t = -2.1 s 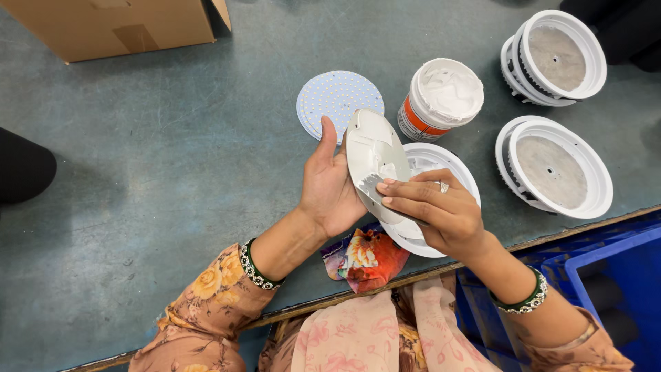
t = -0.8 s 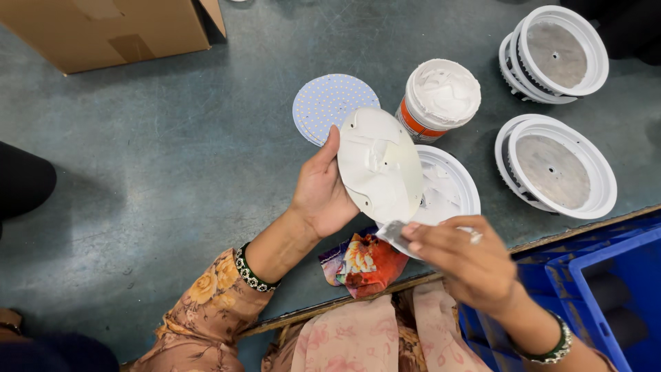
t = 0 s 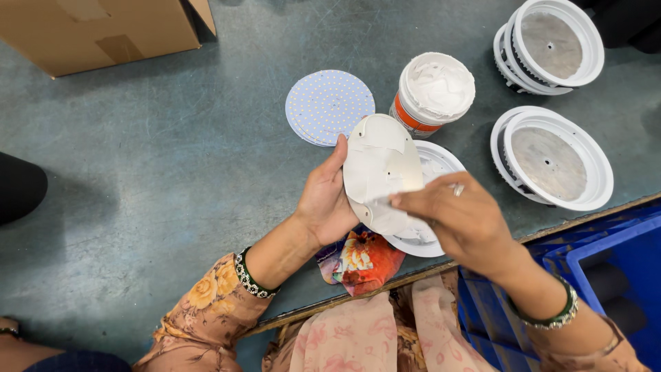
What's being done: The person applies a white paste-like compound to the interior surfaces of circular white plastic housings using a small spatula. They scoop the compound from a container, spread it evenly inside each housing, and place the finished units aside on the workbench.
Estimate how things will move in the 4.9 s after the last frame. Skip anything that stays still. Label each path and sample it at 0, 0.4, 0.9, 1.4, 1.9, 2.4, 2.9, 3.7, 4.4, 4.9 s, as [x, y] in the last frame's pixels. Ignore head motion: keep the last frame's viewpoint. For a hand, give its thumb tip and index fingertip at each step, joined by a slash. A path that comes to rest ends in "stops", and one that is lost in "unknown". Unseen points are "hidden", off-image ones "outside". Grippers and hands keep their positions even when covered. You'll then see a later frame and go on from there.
small metal spatula: [386, 200] [371, 193] [406, 190] [411, 154] [396, 178] [413, 157] [425, 178] [412, 174] [412, 199] [396, 179]
round LED board: [384, 174] [383, 179] [386, 174] [385, 176] [381, 176] [387, 177] [385, 178] [375, 171] [368, 162] [372, 163]
left hand: [340, 136]/[394, 137] [345, 137]/[395, 142] [337, 133]/[390, 136] [338, 135]/[386, 139] [335, 136]/[383, 138] [337, 137]/[386, 141] [339, 140]/[377, 140] [327, 139]/[363, 133] [316, 136]/[357, 129] [323, 138]/[362, 132]
right hand: [418, 206]/[396, 200] [402, 200]/[387, 193] [443, 196]/[430, 187] [436, 164]/[428, 154] [423, 191]/[408, 180] [439, 172]/[424, 162] [451, 197]/[433, 186] [435, 190]/[419, 178] [441, 215]/[425, 202] [421, 198]/[404, 184]

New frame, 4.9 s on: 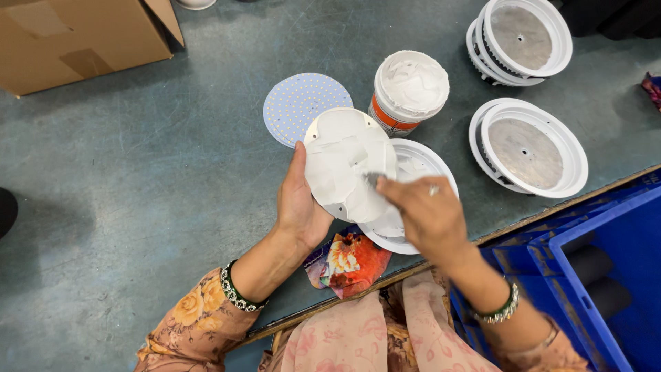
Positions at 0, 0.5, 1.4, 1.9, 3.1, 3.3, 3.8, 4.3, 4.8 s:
small metal spatula: [373, 180] [373, 148] [375, 159] [382, 164] [375, 169] [369, 163] [371, 165] [395, 141] [532, 171]
round LED board: [350, 164] [359, 171] [357, 168] [358, 168] [359, 170] [361, 170] [359, 168] [360, 168] [376, 180]
left hand: [298, 144]/[338, 134] [308, 146]/[353, 140] [302, 143]/[346, 135] [306, 145]/[350, 137] [306, 146]/[349, 138] [308, 145]/[351, 139] [306, 145]/[350, 136] [305, 144]/[351, 135] [334, 150]/[365, 150]
right hand: [399, 196]/[381, 184] [395, 163]/[384, 149] [402, 172]/[384, 165] [406, 178]/[396, 162] [405, 171]/[388, 168] [405, 170]/[383, 166] [402, 169]/[383, 167] [428, 153]/[422, 146] [551, 173]/[544, 159]

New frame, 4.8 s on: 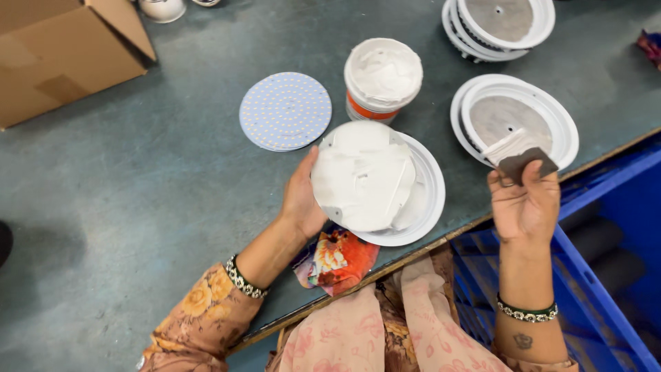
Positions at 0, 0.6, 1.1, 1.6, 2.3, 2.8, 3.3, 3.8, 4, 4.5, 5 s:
small metal spatula: [521, 159] [536, 182] [507, 190] [497, 189] [499, 186] [504, 208] [602, 272] [454, 187] [449, 187] [394, 179] [426, 194]
round LED board: [364, 176] [399, 186] [404, 187] [362, 191] outside outside stops
round white plastic housing: [399, 192] [399, 192] [399, 192] [360, 192] outside outside stops
round white plastic housing: [515, 127] [515, 127] [515, 127] [515, 127] [515, 127] [533, 135] [500, 169] [411, 197] stops
left hand: [316, 147]/[349, 145] [414, 229]/[429, 203] [363, 166]/[354, 146] [304, 172]/[311, 164] outside/[334, 1] [501, 177]/[528, 139] [456, 210]/[476, 204] [363, 179]/[358, 155] [372, 162]/[376, 160] [373, 167]/[377, 158] [366, 168]/[368, 157]
right hand: [540, 160]/[534, 146] [557, 185]/[552, 173] [523, 193]/[521, 190] [513, 190]/[513, 183] [513, 187]/[510, 183] [521, 208]/[517, 204] [616, 272]/[612, 266] [472, 192]/[463, 180] [463, 193]/[454, 182] [410, 204]/[389, 185] [455, 215]/[430, 201]

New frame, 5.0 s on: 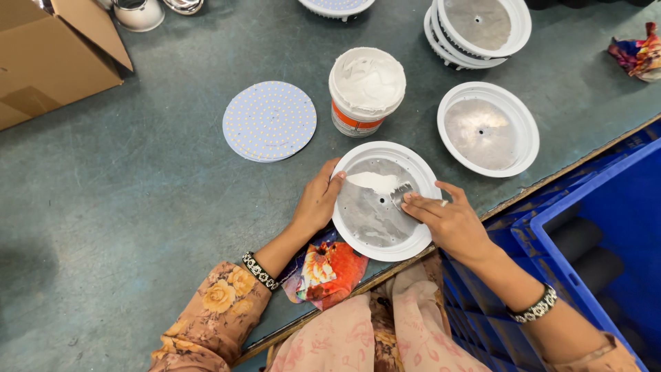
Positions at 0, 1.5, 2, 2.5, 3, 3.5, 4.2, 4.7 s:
small metal spatula: [402, 196] [348, 65] [375, 69] [388, 47] [378, 62] [383, 171] [394, 177] [401, 227]
right hand: [431, 215]/[405, 203] [365, 63]/[352, 65] [393, 59]/[380, 52] [419, 46]/[401, 38] [411, 70]/[397, 60] [410, 182]/[393, 171] [416, 188]/[398, 180] [426, 252]/[402, 229]

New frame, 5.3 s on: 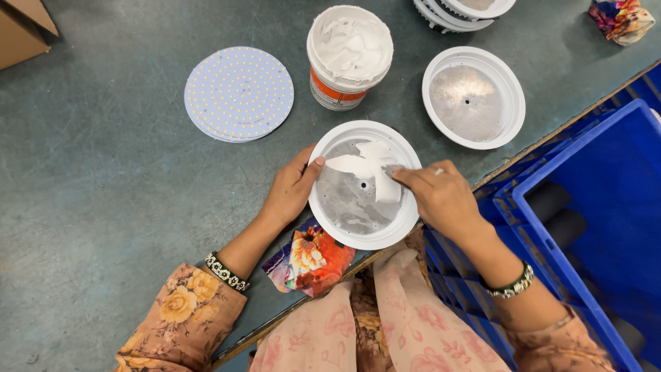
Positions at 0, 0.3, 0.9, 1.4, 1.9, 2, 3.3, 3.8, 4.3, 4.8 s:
small metal spatula: [393, 172] [393, 210] [369, 159] [382, 225] [327, 161] [331, 169] [355, 186] [336, 176] [337, 167] [339, 215]
right hand: [414, 184]/[396, 173] [419, 228]/[399, 211] [391, 165]/[377, 161] [415, 242]/[388, 226] [356, 166]/[335, 160] [358, 179]/[334, 171] [385, 192]/[359, 186] [364, 186]/[338, 176] [368, 177]/[342, 168] [362, 239]/[338, 226]

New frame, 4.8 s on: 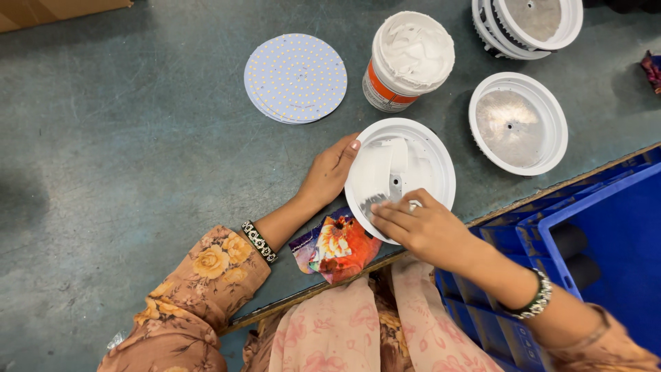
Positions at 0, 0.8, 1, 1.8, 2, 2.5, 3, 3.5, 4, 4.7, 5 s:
small metal spatula: [376, 205] [381, 208] [388, 216] [416, 209] [465, 201] [440, 190] [442, 186] [459, 178] [461, 192] [444, 217] [430, 203]
round white plastic housing: [399, 182] [399, 182] [399, 182] [404, 182] [424, 187] [430, 182] [430, 182] [430, 182] [430, 182] [430, 182] [400, 174]
left hand: [355, 142]/[363, 137] [355, 142]/[364, 136] [356, 143]/[365, 137] [356, 149]/[360, 144] [377, 179]/[372, 178] [389, 173]/[387, 185] [390, 175]/[388, 186] [393, 175]/[386, 189] [391, 175]/[387, 187] [389, 176]/[386, 188] [356, 149]/[349, 162]
right hand: [395, 231]/[374, 214] [406, 220]/[386, 204] [415, 224]/[392, 210] [448, 220]/[432, 211] [475, 210]/[471, 196] [456, 207]/[445, 191] [456, 205]/[446, 189] [470, 192]/[466, 179] [469, 206]/[461, 195] [454, 227]/[449, 214] [463, 215]/[441, 201]

